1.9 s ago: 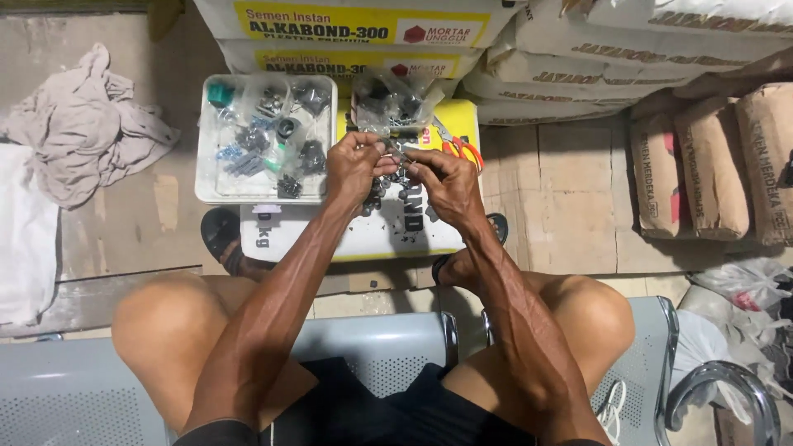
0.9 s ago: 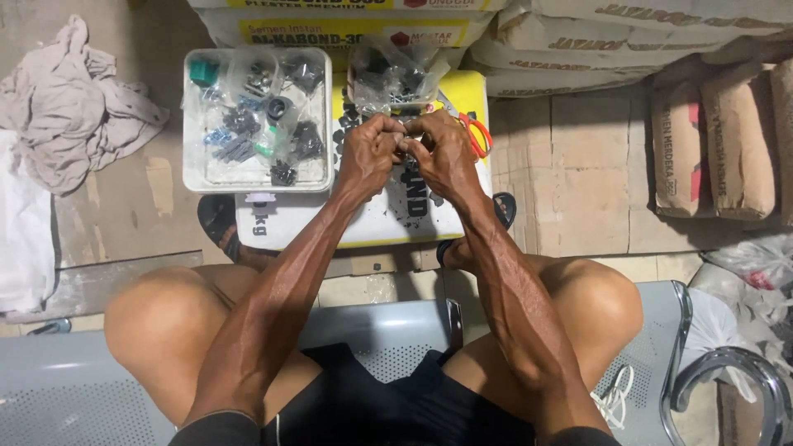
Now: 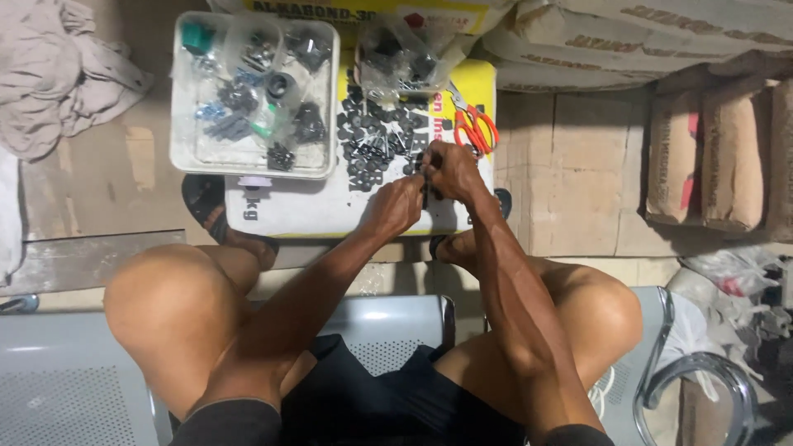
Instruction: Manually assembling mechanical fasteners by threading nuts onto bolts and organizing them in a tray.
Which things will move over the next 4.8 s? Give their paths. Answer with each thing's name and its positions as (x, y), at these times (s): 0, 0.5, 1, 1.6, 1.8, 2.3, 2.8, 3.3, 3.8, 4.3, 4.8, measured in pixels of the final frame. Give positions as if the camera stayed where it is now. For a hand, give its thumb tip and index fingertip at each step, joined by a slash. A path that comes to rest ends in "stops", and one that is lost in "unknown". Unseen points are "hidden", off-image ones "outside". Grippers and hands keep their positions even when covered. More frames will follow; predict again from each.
small silver screw: hidden (440, 122) (421, 130) (416, 130) (433, 122) hidden hidden hidden hidden hidden hidden
small silver screw: hidden hidden hidden hidden hidden hidden hidden (454, 132) (433, 130) (412, 141) (430, 113)
small black washer: hidden (419, 160) (413, 116) (410, 124) hidden hidden hidden hidden hidden hidden hidden
small black washer: hidden hidden hidden hidden hidden hidden hidden hidden (410, 116) (405, 129) (432, 132)
left hand: (417, 193)/(418, 192) (426, 194)/(421, 189) (405, 109)/(401, 103) (398, 115)/(398, 107) (423, 126)/(428, 121) (391, 151)/(393, 157) (411, 206)/(413, 206) (432, 187)/(427, 194) (410, 110)/(405, 105) (398, 125)/(399, 119) (424, 130)/(435, 127)
right hand: (425, 169)/(425, 165) (451, 136)/(443, 127) (434, 147)/(429, 127) (427, 137)/(420, 127) (431, 130)/(436, 119) (396, 138)/(403, 135) (412, 168)/(413, 163) (452, 137)/(455, 143) (441, 139)/(450, 148) (415, 153)/(423, 161) (435, 138)/(433, 123)

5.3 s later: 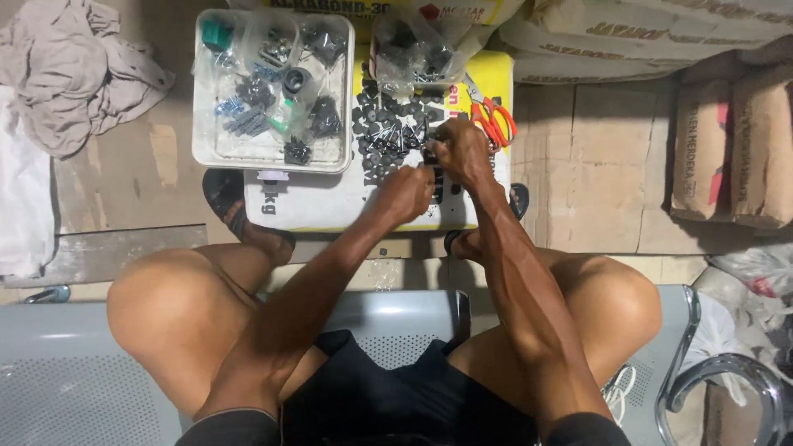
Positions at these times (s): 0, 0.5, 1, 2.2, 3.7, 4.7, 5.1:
small silver screw: hidden hidden (469, 153) (435, 128) hidden hidden hidden
small silver screw: hidden hidden hidden hidden hidden (504, 151) (441, 144)
left hand: (427, 195)/(430, 200) (456, 196)/(455, 196) (432, 138)/(433, 127) (428, 120)/(435, 113) (398, 171)/(397, 175) (435, 167)/(433, 173) (423, 121)/(419, 112)
right hand: (434, 148)/(435, 140) (472, 200)/(478, 177) (476, 155)/(475, 150) (446, 133)/(437, 118) (476, 197)/(476, 195) (504, 164)/(504, 137) (452, 158)/(448, 131)

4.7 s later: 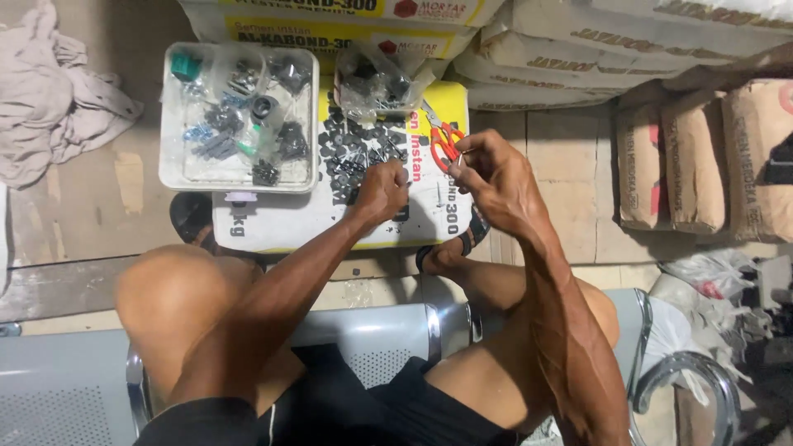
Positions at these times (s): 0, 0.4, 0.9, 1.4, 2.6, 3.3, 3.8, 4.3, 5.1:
small silver screw: (457, 160) (400, 154) (392, 152) (396, 146) hidden hidden hidden hidden hidden
small silver screw: hidden hidden hidden hidden hidden (403, 161) (403, 160) (403, 139) hidden
left hand: (401, 181)/(400, 187) (384, 134)/(381, 127) (384, 143)/(384, 135) (389, 150)/(396, 143) (353, 207)/(353, 204) (388, 152)/(384, 137) (389, 161)/(397, 156) (385, 131)/(398, 124) (367, 199)/(366, 204)
right hand: (458, 171)/(456, 147) (410, 166)/(406, 142) (404, 168)/(391, 150) (406, 147)/(403, 149) (434, 193)/(435, 192) (415, 173)/(410, 175) (412, 182)/(415, 182) (405, 143)/(415, 118) (413, 187)/(412, 171)

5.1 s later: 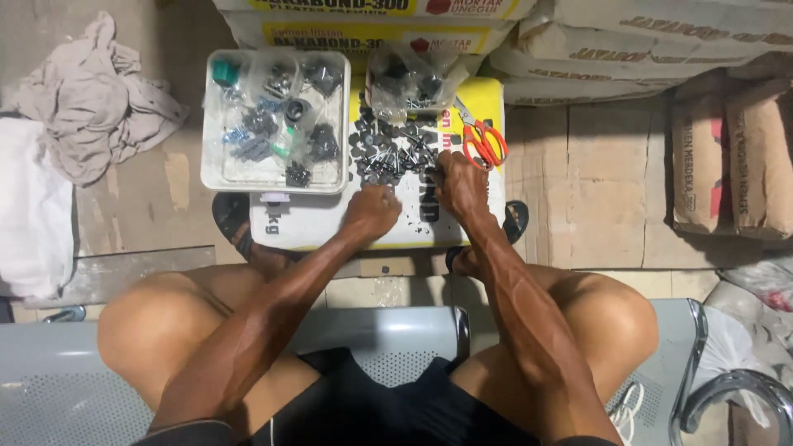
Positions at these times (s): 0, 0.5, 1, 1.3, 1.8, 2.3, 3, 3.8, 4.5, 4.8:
small silver screw: hidden hidden (434, 167) (417, 174) (426, 173) hidden hidden hidden hidden hidden
small silver screw: hidden hidden hidden hidden hidden hidden hidden (431, 164) (436, 179) hidden
left hand: (394, 200)/(392, 205) (404, 194)/(404, 200) (416, 172)/(424, 177) (410, 179)/(418, 185) (422, 166)/(425, 163) (409, 204)/(405, 208) (406, 196)/(399, 204) (421, 166)/(423, 173) (428, 168)/(431, 172) (418, 194)/(416, 198)
right hand: (441, 187)/(441, 171) (417, 173)/(415, 165) (441, 173)/(439, 160) (417, 175)/(417, 172) (433, 180)/(434, 170) (463, 208)/(463, 203) (437, 186)/(441, 180) (435, 171)/(432, 159) (437, 185)/(442, 176) (452, 209)/(456, 198)

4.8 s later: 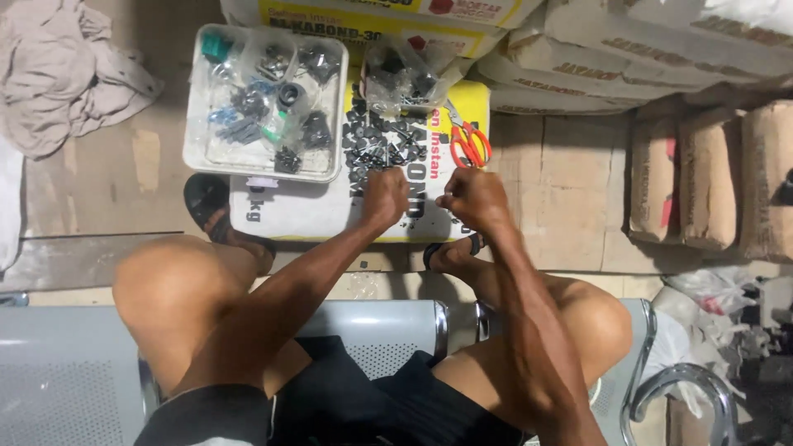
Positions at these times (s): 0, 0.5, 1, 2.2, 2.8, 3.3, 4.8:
small silver screw: hidden hidden hidden (428, 168) (463, 167) hidden hidden
left hand: (407, 187)/(406, 191) (396, 185)/(397, 188) (403, 183)/(404, 185) (415, 160)/(418, 160) (403, 195)/(402, 195) (401, 170)/(398, 182) (436, 141)/(431, 144)
right hand: (444, 201)/(448, 192) (435, 168)/(436, 159) (438, 161)/(435, 151) (436, 176)/(431, 165) (454, 190)/(450, 189) (432, 148)/(431, 140) (450, 165)/(456, 157)

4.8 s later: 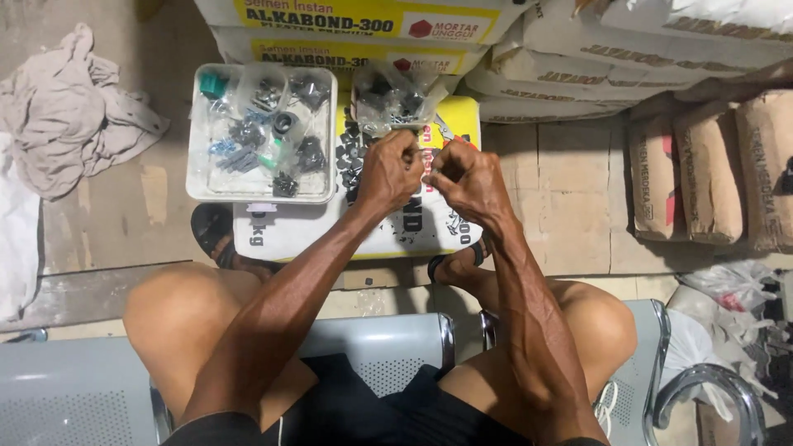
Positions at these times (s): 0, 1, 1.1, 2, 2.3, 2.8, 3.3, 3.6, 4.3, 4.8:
small silver screw: hidden hidden hidden (429, 159) (435, 146) (444, 174) hidden hidden hidden hidden
small silver screw: hidden hidden hidden hidden hidden hidden hidden hidden (423, 169) (424, 152)
left hand: (419, 157)/(414, 160) (380, 196)/(383, 189) (382, 193)/(389, 176) (417, 164)/(418, 166) (418, 141)/(412, 136) (403, 144)/(412, 144) (389, 188)/(393, 194) (372, 124)/(379, 134) (416, 161)/(417, 162) (415, 151)/(415, 152)
right hand: (433, 178)/(437, 170) (398, 185)/(402, 177) (403, 189)/(406, 182) (425, 166)/(426, 156) (438, 151)/(439, 138) (441, 181)/(445, 172) (436, 199)/(434, 193) (397, 182)/(396, 178) (427, 174)/(430, 171) (426, 158)/(435, 142)

